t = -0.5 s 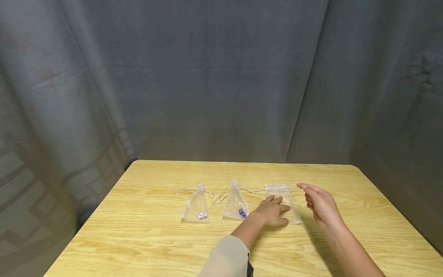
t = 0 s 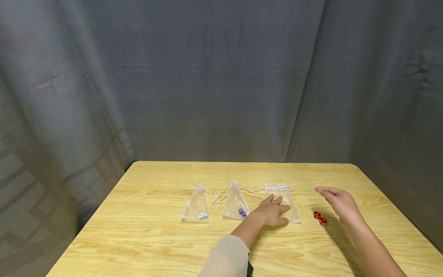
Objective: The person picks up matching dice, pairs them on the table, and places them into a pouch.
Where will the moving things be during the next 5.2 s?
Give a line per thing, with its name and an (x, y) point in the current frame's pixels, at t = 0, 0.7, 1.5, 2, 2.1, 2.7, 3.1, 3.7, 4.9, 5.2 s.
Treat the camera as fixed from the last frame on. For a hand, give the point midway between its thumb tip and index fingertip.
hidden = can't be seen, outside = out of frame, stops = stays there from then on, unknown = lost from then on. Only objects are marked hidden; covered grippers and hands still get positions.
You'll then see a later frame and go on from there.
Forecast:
red die: (323, 222) (323, 222) (320, 224) (313, 224) (311, 223) (296, 235) (295, 246) (290, 246) stops

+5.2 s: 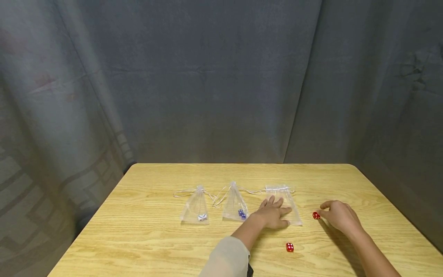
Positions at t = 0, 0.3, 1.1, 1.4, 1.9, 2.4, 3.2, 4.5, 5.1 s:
red die: (316, 215) (315, 216) (312, 214) (310, 212) (308, 212) (306, 214) (299, 234) (301, 248) (301, 250)
right hand: (325, 213) (322, 214) (317, 218) (315, 217) (313, 216) (310, 218) (303, 240) (305, 254) (306, 247)

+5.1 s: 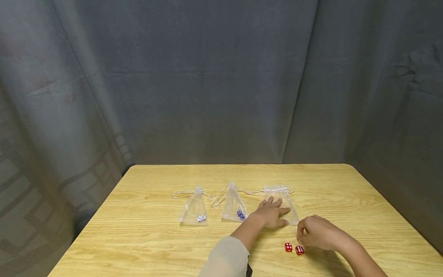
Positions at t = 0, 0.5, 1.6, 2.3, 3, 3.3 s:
sheer white drawstring pouch: (284, 203) (285, 203) (293, 186) (294, 198) (296, 209) hidden
left hand: (294, 218) (290, 218) (299, 197) (301, 212) (300, 228) unknown
right hand: (304, 246) (306, 244) (301, 222) (314, 196) (306, 207) unknown

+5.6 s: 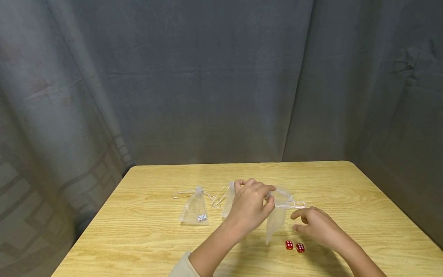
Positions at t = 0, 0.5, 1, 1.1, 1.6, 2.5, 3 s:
red die: (300, 248) (300, 248) (299, 248) (299, 248) (299, 246) (301, 212) hidden
right hand: (296, 226) (300, 241) (305, 252) (304, 252) (305, 254) (303, 215) unknown

